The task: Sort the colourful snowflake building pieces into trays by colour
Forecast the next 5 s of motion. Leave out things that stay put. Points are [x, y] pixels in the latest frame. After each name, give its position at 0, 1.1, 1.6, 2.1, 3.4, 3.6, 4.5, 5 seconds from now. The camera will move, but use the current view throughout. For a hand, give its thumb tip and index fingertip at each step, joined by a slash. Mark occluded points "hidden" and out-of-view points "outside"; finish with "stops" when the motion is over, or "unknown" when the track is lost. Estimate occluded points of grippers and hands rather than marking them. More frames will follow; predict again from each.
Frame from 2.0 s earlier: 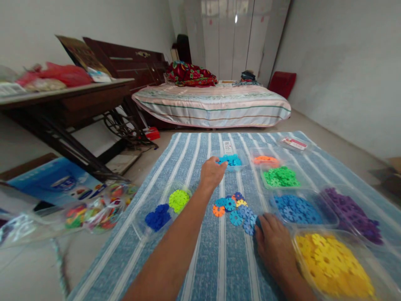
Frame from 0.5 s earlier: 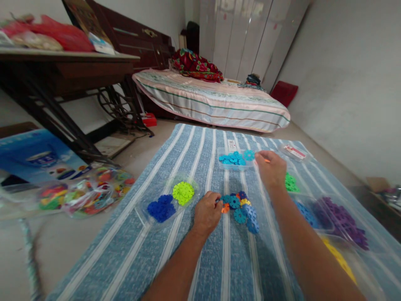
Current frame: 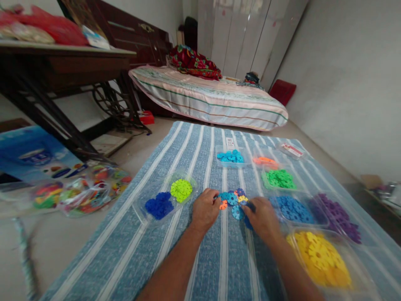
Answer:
light blue snowflake piece: [248, 220] [264, 218] hidden hidden hidden hidden hidden hidden
orange snowflake piece: [223, 205] [223, 204] [222, 203] [243, 188] hidden hidden hidden hidden
left hand: [216, 199]/[220, 197] [214, 201]/[216, 197] [216, 205]/[217, 206] [237, 190]/[238, 190] [221, 199]/[222, 199] [219, 200]/[220, 201] [231, 196]/[232, 192] [230, 201]/[229, 195]
right hand: [247, 205]/[247, 206] [260, 214]/[258, 212] [252, 223]/[250, 220] stops

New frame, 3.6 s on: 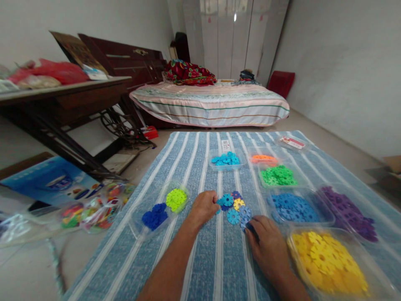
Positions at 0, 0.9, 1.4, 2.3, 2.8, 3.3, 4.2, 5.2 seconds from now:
blue snowflake piece: [246, 225] [246, 225] [246, 225] [246, 225] [245, 229] [277, 208] hidden hidden
left hand: [215, 207]/[216, 208] [226, 201]/[227, 197] [225, 206]/[225, 200] [228, 188]/[227, 188] [234, 219]/[230, 216] [233, 221]/[230, 217] [231, 222]/[229, 218] [229, 209]/[231, 200]
right hand: [250, 230]/[247, 226] [250, 229]/[247, 226] [250, 229]/[247, 225] [251, 230]/[250, 221] [249, 230]/[249, 228] [274, 212]/[277, 206] [251, 215]/[251, 215] [249, 227]/[245, 229]

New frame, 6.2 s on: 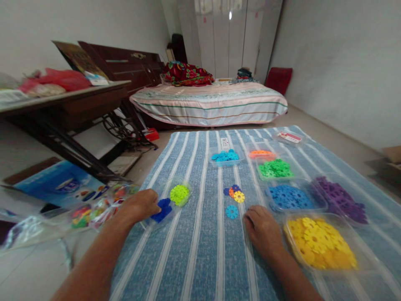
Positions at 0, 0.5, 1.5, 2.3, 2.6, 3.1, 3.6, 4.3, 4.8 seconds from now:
navy snowflake piece: [227, 191] [227, 191] hidden [239, 182] [240, 182] [240, 184] [236, 201] [165, 195] hidden
left hand: [157, 209]/[153, 210] [219, 189]/[220, 187] unknown
right hand: [248, 216]/[245, 219] [248, 213]/[245, 217] [248, 207]/[248, 208] [248, 206]/[248, 208] [249, 206]/[248, 208] [249, 207]/[248, 208] [250, 212]/[247, 213] [250, 215]/[249, 220] [250, 215]/[248, 219]

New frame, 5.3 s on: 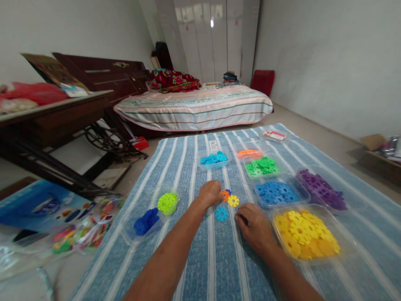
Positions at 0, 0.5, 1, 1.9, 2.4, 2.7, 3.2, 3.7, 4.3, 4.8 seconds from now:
orange snowflake piece: [224, 196] [220, 198] [242, 147] hidden hidden hidden hidden hidden hidden hidden
navy snowflake piece: [228, 192] [228, 192] [228, 192] [227, 192] [213, 196] hidden hidden hidden hidden hidden
left hand: [222, 199]/[222, 196] [219, 196]/[217, 195] [237, 149]/[235, 150] [224, 197]/[227, 194] [211, 195]/[211, 197] [149, 211]/[146, 216] [210, 205]/[211, 208] [232, 205]/[231, 202] [252, 198]/[251, 198] [223, 221]/[223, 213]

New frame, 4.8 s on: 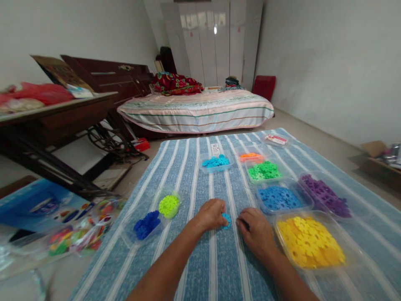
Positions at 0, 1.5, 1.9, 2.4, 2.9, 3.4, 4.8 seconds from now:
clear tray of navy and lime pieces: [157, 217] [157, 217] [157, 217] [185, 207] [209, 198] [230, 191] [229, 189]
clear tray of turquoise pieces: [216, 163] [222, 171] [223, 170] stops
left hand: [224, 225]/[224, 218] [221, 181]/[221, 180] [218, 184]/[219, 177] unknown
right hand: [240, 220]/[238, 223] [241, 221]/[237, 225] [240, 221]/[237, 225] [240, 224]/[238, 226] [238, 236]/[232, 236] [236, 246]/[232, 242] [233, 245]/[232, 242]

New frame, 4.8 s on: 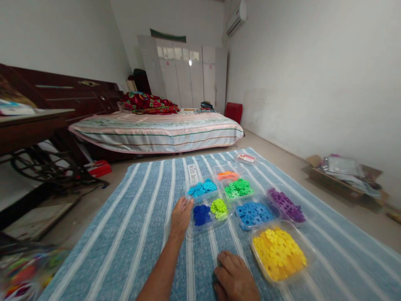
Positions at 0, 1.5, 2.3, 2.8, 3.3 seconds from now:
left hand: [190, 201]/[186, 197] [188, 204]/[186, 199] [189, 202]/[190, 199] [184, 215]/[186, 213] [184, 224]/[185, 220]
right hand: [217, 282]/[216, 278] [230, 183]/[231, 178] unknown

